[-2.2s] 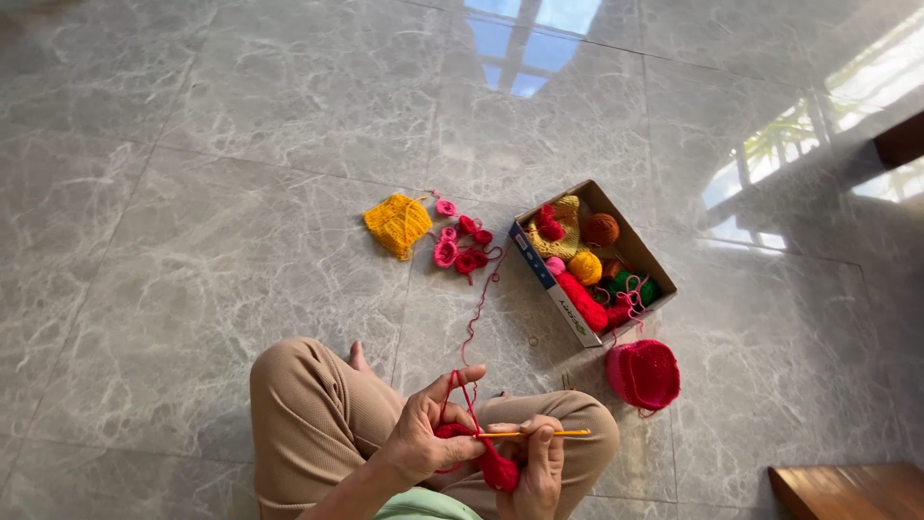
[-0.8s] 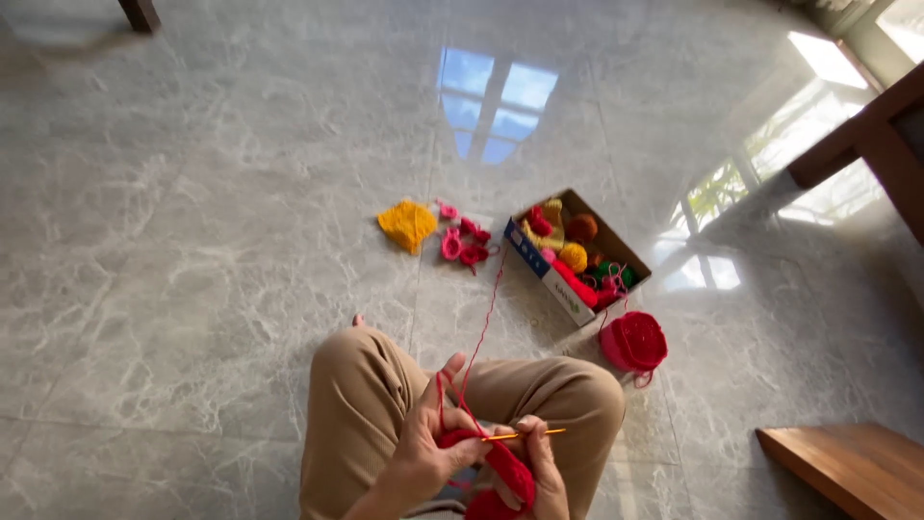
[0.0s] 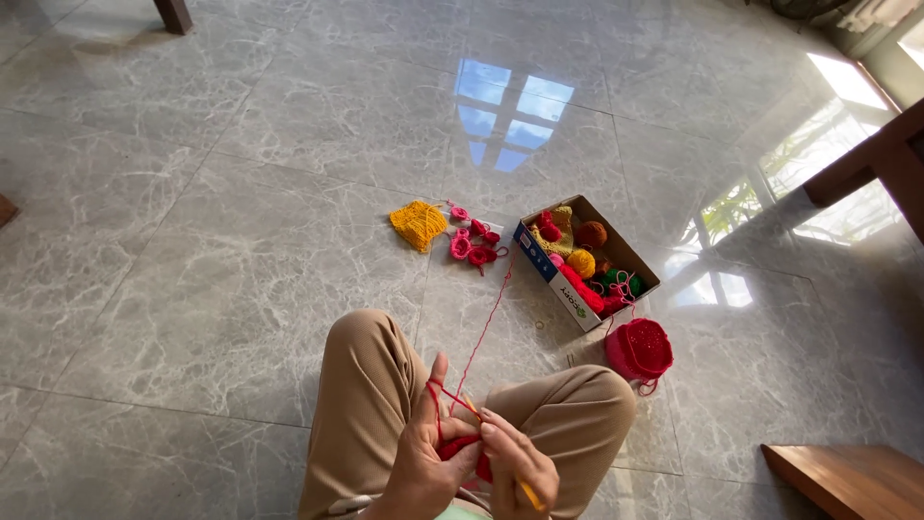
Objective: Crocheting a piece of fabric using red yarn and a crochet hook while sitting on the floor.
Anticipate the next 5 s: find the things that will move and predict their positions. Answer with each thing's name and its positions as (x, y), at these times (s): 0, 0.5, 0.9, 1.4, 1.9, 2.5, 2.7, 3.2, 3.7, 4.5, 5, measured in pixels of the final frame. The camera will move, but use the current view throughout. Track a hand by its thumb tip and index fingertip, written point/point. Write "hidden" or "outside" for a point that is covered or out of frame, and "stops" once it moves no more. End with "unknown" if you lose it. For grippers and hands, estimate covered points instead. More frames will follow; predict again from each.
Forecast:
orange crochet hook: (504, 455) (533, 440) (542, 445) (551, 451) (570, 458) (549, 479) (581, 486) (561, 447) (555, 458) (591, 476) (568, 468)
red crochet piece with trailing yarn: (465, 452) (506, 469) (507, 468) (518, 480) (524, 489) (523, 460) (531, 464) (525, 449) (525, 455) (535, 477) (538, 468)
left hand: (482, 454)/(440, 363) (511, 475)/(479, 366) (514, 465)/(484, 373) (496, 476)/(480, 385) (498, 478)/(490, 390) (510, 455)/(509, 387) (505, 445)/(507, 381) (532, 449)/(516, 376) (527, 456)/(510, 373) (505, 443)/(516, 395) (529, 462)/(525, 390)
right hand: (501, 448)/(492, 433) (555, 443)/(529, 431) (545, 443)/(521, 435) (567, 448)/(542, 444) (585, 455)/(562, 458) (546, 477)/(542, 466) (584, 480)/(572, 472) (555, 451)/(553, 439) (546, 458)/(542, 446) (603, 478)/(584, 470) (561, 467)/(552, 455)

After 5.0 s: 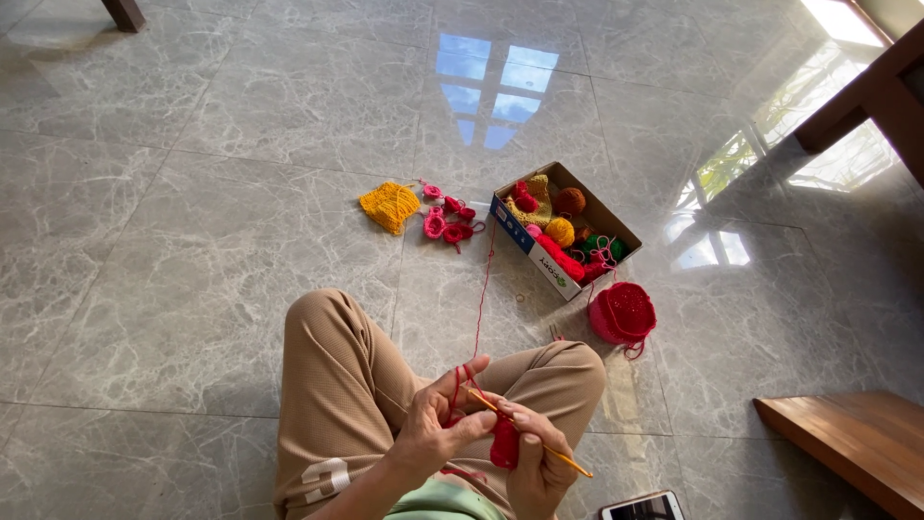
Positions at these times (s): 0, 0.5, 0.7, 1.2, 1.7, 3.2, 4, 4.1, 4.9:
orange crochet hook: (531, 433) (504, 435) (535, 453) (546, 440) (526, 432) (506, 447) (522, 441) (522, 437) (518, 449)
red crochet piece with trailing yarn: (501, 435) (472, 427) (481, 441) (490, 452) (484, 426) (480, 419) (486, 446) stops
left hand: (491, 429)/(488, 359) (481, 433)/(473, 358) (463, 427)/(472, 364) (477, 434)/(489, 382) (482, 431)/(482, 375) (468, 423)/(470, 371) (476, 438)/(486, 392) (474, 434)/(483, 384) (480, 432)/(478, 370)
right hand: (525, 432)/(515, 421) (502, 435)/(498, 426) (531, 451)/(521, 437) (556, 445)/(538, 437) (519, 423)/(509, 408) (497, 443)/(493, 433) (523, 440)/(507, 431) (525, 436)/(508, 427) (516, 448)/(508, 435)

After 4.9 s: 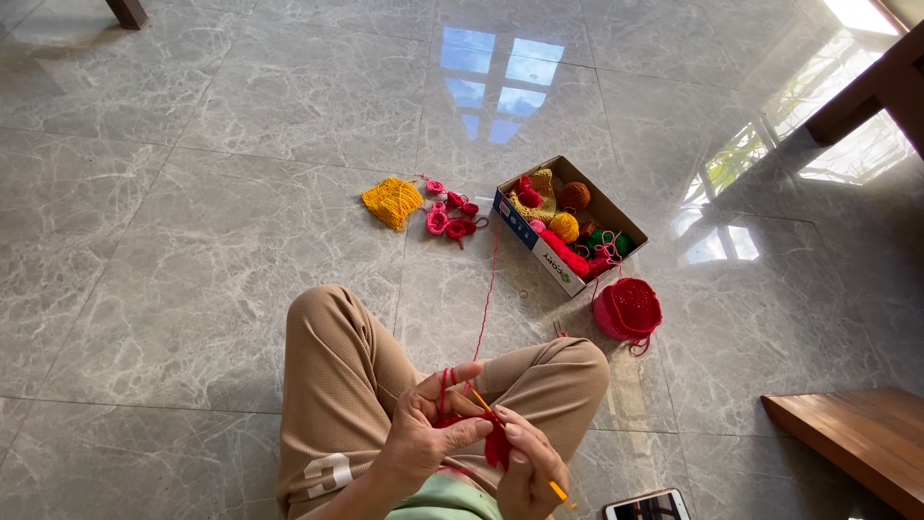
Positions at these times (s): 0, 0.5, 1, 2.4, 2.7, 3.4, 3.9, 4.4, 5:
orange crochet hook: (521, 448) (520, 436) (529, 437) (511, 446) (524, 439) (547, 440) (551, 422) (549, 426) (557, 435)
red crochet piece with trailing yarn: (492, 438) (491, 436) (490, 441) (488, 442) (494, 448) (497, 435) (526, 437) (519, 446) (514, 458)
left hand: (483, 430)/(481, 368) (484, 426)/(473, 361) (473, 430)/(471, 361) (488, 437)/(483, 375) (481, 433)/(476, 354) (471, 419)/(483, 356) (507, 434)/(499, 356) (503, 435)/(486, 349) (492, 448)/(493, 359)
right hand: (519, 447)/(511, 434) (523, 439)/(516, 428) (541, 438)/(522, 428) (504, 442)/(498, 432) (533, 444)/(516, 428) (581, 447)/(552, 435) (575, 427)/(553, 413) (571, 432)/(547, 419) (579, 438)/(556, 428)

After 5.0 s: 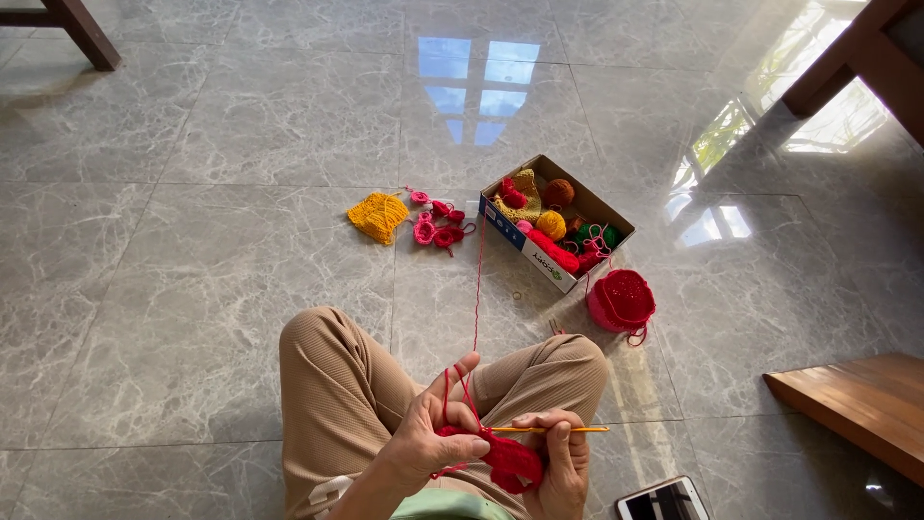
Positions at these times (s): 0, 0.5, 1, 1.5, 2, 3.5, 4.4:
orange crochet hook: (546, 429) (548, 444) (533, 430) (526, 439) (529, 421) (475, 247) (463, 262)
red crochet piece with trailing yarn: (504, 456) (498, 467) (484, 429) (499, 436) (495, 457) (446, 259) (444, 267)
left hand: (479, 449)/(476, 359) (462, 461)/(484, 375) (493, 439)/(459, 359) (478, 445)/(470, 375) (467, 450)/(473, 382) (437, 254)/(434, 222) (434, 257)/(434, 232)
right hand: (567, 430)/(544, 422) (572, 442)/(547, 438) (532, 430)/(510, 420) (518, 437)/(512, 422) (550, 415)/(529, 419) (467, 244)/(456, 241) (457, 263)/(449, 254)

